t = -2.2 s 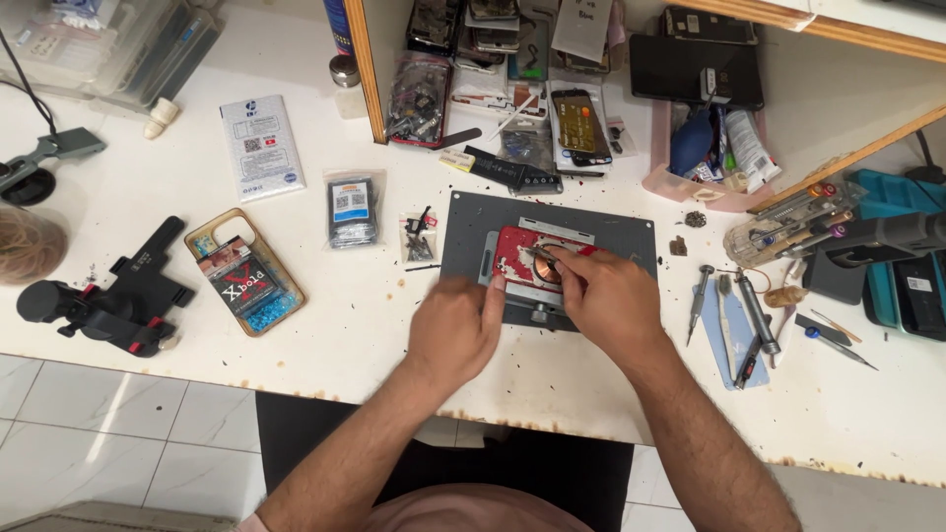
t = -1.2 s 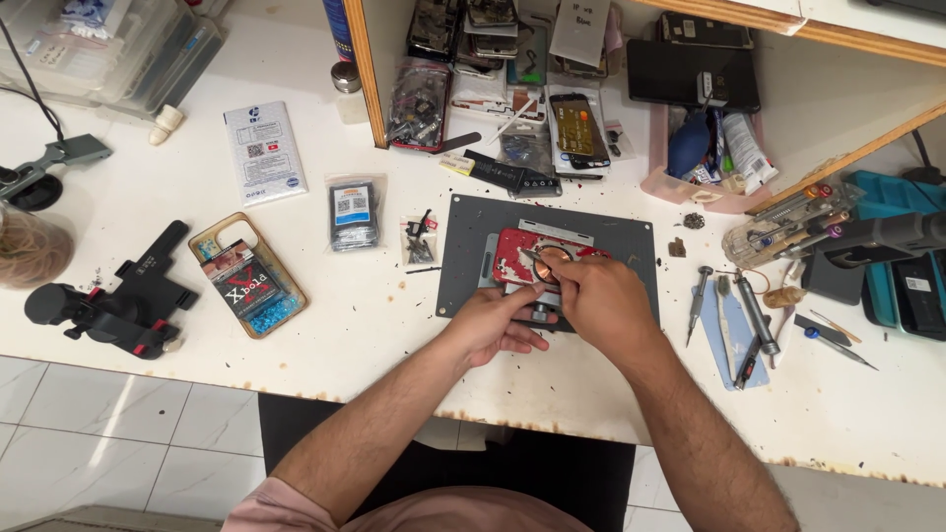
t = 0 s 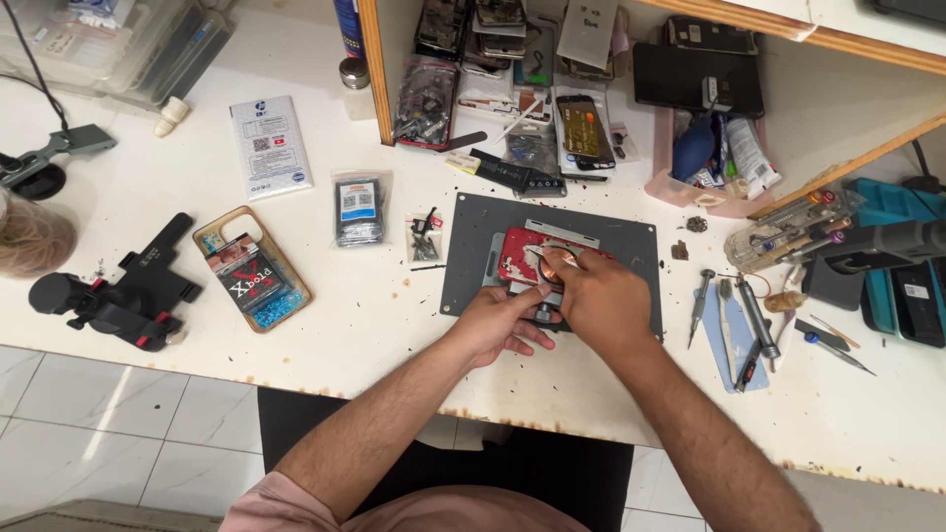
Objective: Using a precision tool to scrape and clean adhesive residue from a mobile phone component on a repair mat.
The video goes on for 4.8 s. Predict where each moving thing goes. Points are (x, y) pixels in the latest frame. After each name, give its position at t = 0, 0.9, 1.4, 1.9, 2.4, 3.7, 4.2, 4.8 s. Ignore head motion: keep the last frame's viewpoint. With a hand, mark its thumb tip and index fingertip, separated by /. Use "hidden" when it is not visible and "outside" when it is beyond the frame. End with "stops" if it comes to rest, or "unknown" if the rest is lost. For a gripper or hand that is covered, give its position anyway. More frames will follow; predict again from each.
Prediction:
thin metal scraper knife: (550, 259) (546, 258) (545, 256) (552, 262) (539, 254) (554, 262) (541, 260) (597, 227)
right hand: (574, 283)/(550, 268) (578, 275)/(557, 259) (576, 277)/(550, 260) (567, 282)/(549, 273) (566, 271)/(542, 256) (559, 288)/(543, 264) (570, 278)/(549, 265) (582, 227)/(585, 222)

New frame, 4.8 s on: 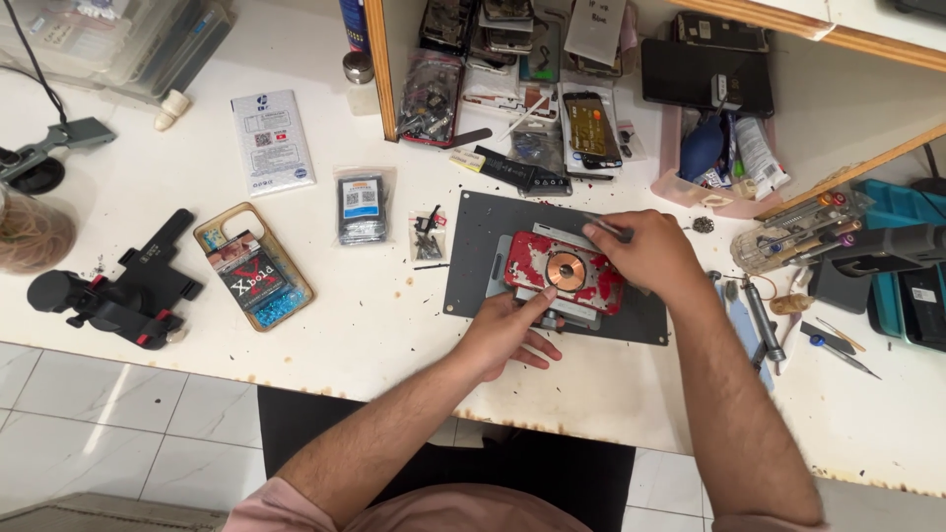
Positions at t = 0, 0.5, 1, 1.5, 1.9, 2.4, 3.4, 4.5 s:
red phone clamped in metal holder: (563, 272) (558, 271) (544, 272) stops
thin metal scraper knife: (609, 229) (612, 240) (607, 274) (729, 317) (720, 313) (722, 326) stops
white toothbrush: (733, 297) (733, 297) (733, 297) (733, 297) (733, 297) (786, 330) (832, 316) (793, 353)
left hand: (556, 288)/(549, 309) (529, 280)/(521, 287) (511, 253)/(509, 262) (471, 294)/(458, 301) (496, 475)/(467, 484) (490, 489)/(464, 497) (505, 432)/(505, 428) (436, 413)/(432, 406)
right hand: (593, 228)/(596, 223) (600, 256)/(598, 262) (592, 287)/(583, 296) (733, 342)/(736, 329) (729, 337)/(725, 336) (753, 339)/(756, 323) (747, 363)/(746, 353) (706, 363)/(706, 348)

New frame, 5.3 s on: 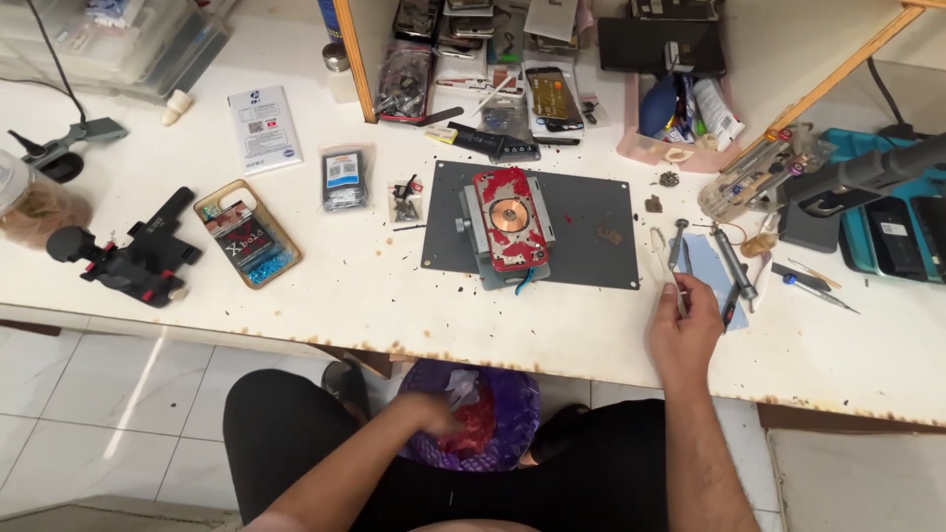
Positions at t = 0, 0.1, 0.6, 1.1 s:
white toothbrush: (668, 269) (668, 269) (603, 237) (559, 176)
left hand: (473, 430)/(445, 421) (488, 444)/(461, 456) (472, 228)/(467, 229) (489, 224)/(479, 217)
right hand: (673, 286)/(674, 279) (674, 286)/(677, 279) (612, 252)/(600, 247) (569, 188)/(560, 173)

